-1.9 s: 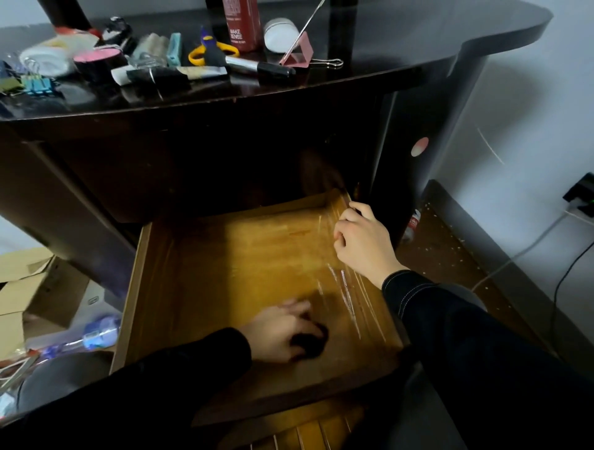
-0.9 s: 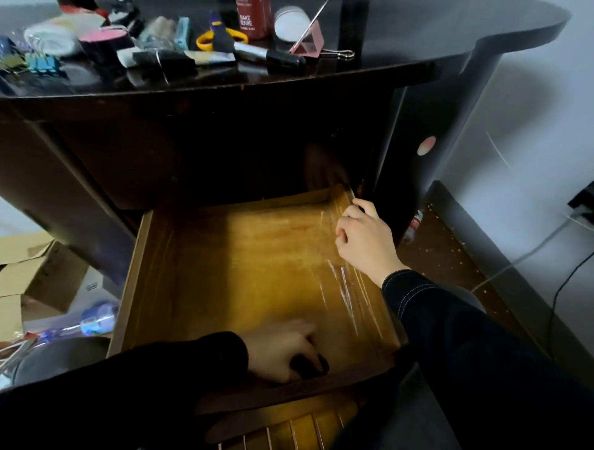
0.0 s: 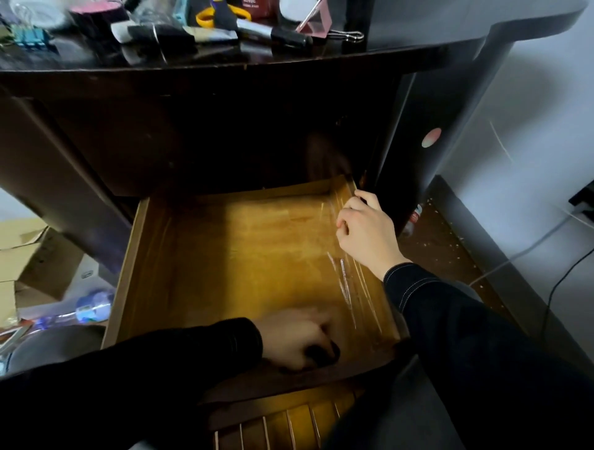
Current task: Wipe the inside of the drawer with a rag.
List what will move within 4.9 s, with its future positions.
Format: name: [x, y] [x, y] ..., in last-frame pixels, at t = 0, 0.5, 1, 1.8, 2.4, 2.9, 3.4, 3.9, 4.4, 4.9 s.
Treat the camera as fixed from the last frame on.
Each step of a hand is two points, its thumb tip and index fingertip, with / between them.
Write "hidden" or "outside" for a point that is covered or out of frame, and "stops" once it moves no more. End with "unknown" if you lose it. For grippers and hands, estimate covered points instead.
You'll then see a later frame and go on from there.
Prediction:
purple rag: [323, 354] [301, 238] [320, 356] [332, 354] [297, 356] [349, 351] [312, 271] [308, 302] [313, 214] [322, 267]
left hand: [310, 355]/[333, 350] [299, 239]/[307, 228] [309, 352]/[336, 353] [327, 354]/[345, 352] [301, 350]/[308, 349] [338, 343]/[357, 336] [313, 268]/[321, 256] [306, 307]/[316, 284] [311, 213]/[311, 200] [318, 270]/[325, 253]
right hand: [344, 226]/[343, 231] [343, 225]/[342, 230] [344, 227]/[343, 232] [343, 226]/[342, 231] [343, 227]/[341, 233] [343, 227]/[341, 233] [343, 227]/[342, 231] [341, 226]/[341, 232] [345, 227]/[345, 212] [345, 225]/[346, 211]

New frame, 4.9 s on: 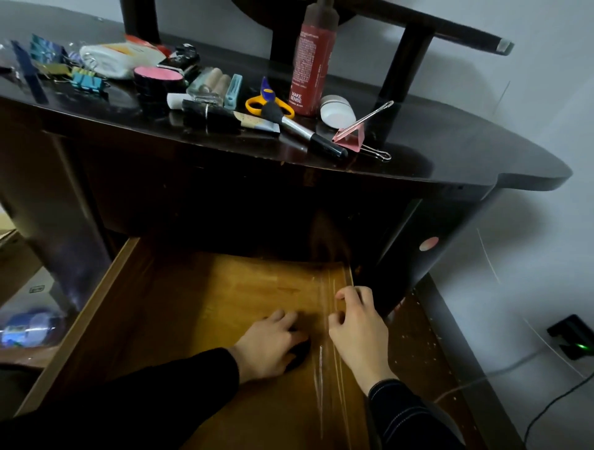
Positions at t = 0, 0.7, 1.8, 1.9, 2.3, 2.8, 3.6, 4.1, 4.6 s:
purple rag: [300, 351] [314, 280] [320, 288] [321, 302] [308, 424] [311, 288] [309, 449] [319, 294] [318, 445]
left hand: [295, 354]/[306, 335] [306, 279]/[307, 272] [314, 293]/[315, 277] [318, 307]/[319, 289] [301, 424]/[319, 404] [309, 292]/[313, 276] [298, 441]/[329, 428] [314, 296]/[319, 283] [307, 448]/[330, 432]

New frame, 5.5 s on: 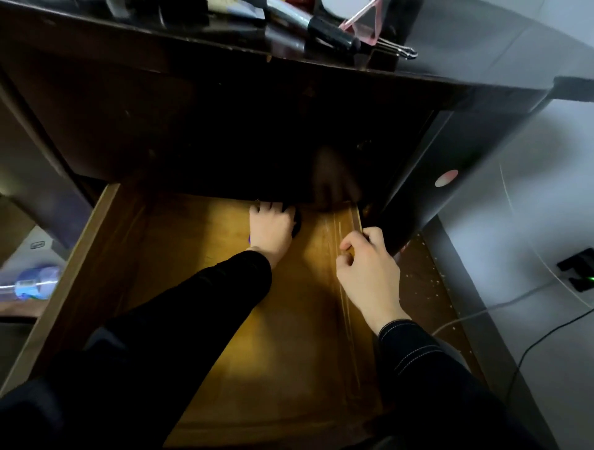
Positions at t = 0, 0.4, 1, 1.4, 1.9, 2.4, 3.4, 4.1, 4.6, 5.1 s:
purple rag: [294, 223] [219, 218] [321, 232] [312, 332] [244, 267] [193, 291] [163, 206] [153, 223] [164, 200] [152, 226]
left hand: [288, 227]/[285, 217] [214, 218]/[203, 206] [318, 240]/[319, 223] [303, 331]/[324, 318] [255, 250]/[260, 224] [131, 244]/[140, 224] [102, 219]/[104, 225] [102, 220]/[104, 231] stops
right hand: [343, 255]/[343, 250] [342, 255]/[344, 249] [343, 253]/[344, 248] [342, 254]/[345, 248] [285, 271]/[302, 231] [195, 273]/[204, 261] [161, 212]/[157, 198] [137, 215]/[149, 214] [151, 203]/[154, 193] [150, 224]/[154, 209]

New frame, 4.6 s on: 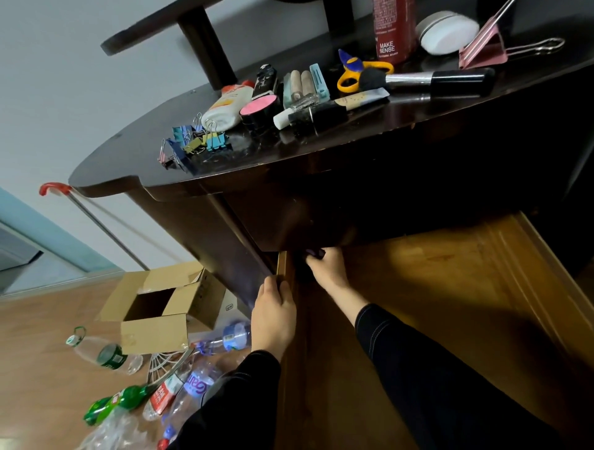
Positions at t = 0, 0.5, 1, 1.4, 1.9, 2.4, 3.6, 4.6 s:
purple rag: [315, 254] [312, 278] [302, 262] [301, 266] [310, 285] [309, 286] [307, 293] [309, 313]
left hand: [283, 281]/[285, 287] [283, 282]/[286, 289] [282, 281]/[286, 286] [276, 285]/[285, 290] [277, 284]/[284, 288] [277, 285]/[284, 286] [280, 284]/[286, 291] [273, 292]/[278, 282]
right hand: [307, 259]/[306, 251] [312, 277]/[310, 263] [301, 266]/[297, 252] [298, 270]/[293, 257] [306, 291]/[301, 278] [304, 286]/[301, 274] [299, 296]/[295, 283] [303, 319]/[298, 305]

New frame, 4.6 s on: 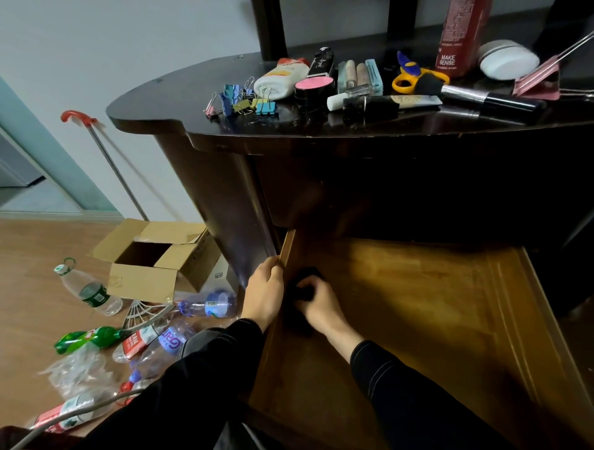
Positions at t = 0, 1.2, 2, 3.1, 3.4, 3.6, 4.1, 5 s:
purple rag: [303, 292] [299, 292] [295, 303] [291, 322] [291, 331] [289, 347] [285, 345] [278, 370]
left hand: [275, 265]/[280, 258] [274, 265]/[283, 259] [274, 264]/[286, 260] [269, 283]/[280, 290] stops
right hand: [296, 296]/[295, 283] [293, 301]/[288, 286] [286, 312]/[285, 296] [278, 327]/[281, 313] [277, 335]/[281, 320] [279, 356]/[280, 338] [270, 360]/[275, 342] [267, 387]/[275, 370]

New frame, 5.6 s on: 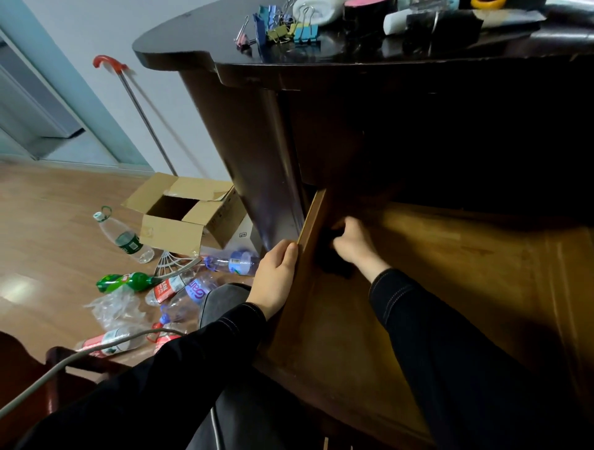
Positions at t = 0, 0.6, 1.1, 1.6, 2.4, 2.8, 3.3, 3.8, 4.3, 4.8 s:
purple rag: [332, 249] [295, 340] [308, 318] [306, 351] [312, 353] [314, 354] [317, 360] [321, 361] [314, 361] [327, 361]
left hand: [293, 241]/[304, 249] [294, 239]/[305, 248] [293, 243]/[302, 254] [302, 245]/[302, 241] stops
right hand: [337, 243]/[332, 231] [291, 360]/[290, 337] [296, 327]/[304, 311] [298, 359]/[288, 354] [303, 366]/[291, 361] [309, 368]/[296, 361] [312, 368]/[300, 364] [319, 373]/[307, 370] [311, 370]/[301, 365] [323, 376]/[310, 371]

